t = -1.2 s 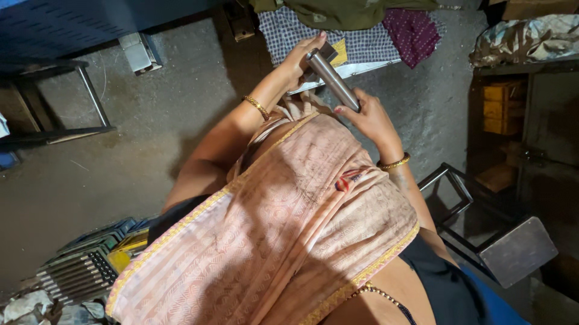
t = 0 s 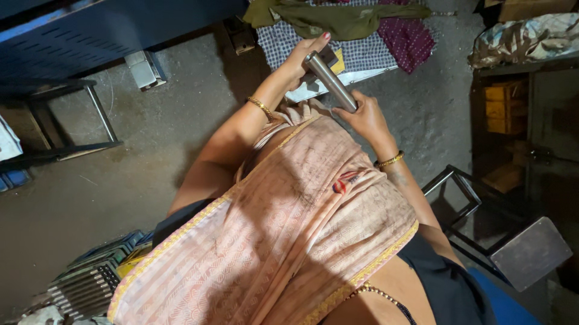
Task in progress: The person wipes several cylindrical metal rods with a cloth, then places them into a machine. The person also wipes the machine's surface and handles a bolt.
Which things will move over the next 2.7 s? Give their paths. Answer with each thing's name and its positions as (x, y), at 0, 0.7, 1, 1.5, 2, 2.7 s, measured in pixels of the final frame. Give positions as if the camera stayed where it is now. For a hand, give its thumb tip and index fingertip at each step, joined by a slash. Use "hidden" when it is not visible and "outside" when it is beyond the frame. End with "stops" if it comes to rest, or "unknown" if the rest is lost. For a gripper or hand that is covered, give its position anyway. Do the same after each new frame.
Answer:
shiny hollow steel rod: (331, 82) (338, 88) (334, 81) (307, 63) (260, 91) (172, 150)
flat grey metal snap gauge: (326, 59) (304, 70) stops
left hand: (328, 33)/(325, 55) (302, 52)/(299, 57) (309, 62)/(310, 57) (307, 45)/(307, 45) (275, 94)/(256, 101) (168, 146)/(164, 157)
right hand: (334, 110)/(349, 107) (337, 112)/(353, 104) (334, 108)/(353, 104) (310, 97)/(319, 86) (255, 102)/(251, 97) (192, 142)/(183, 139)

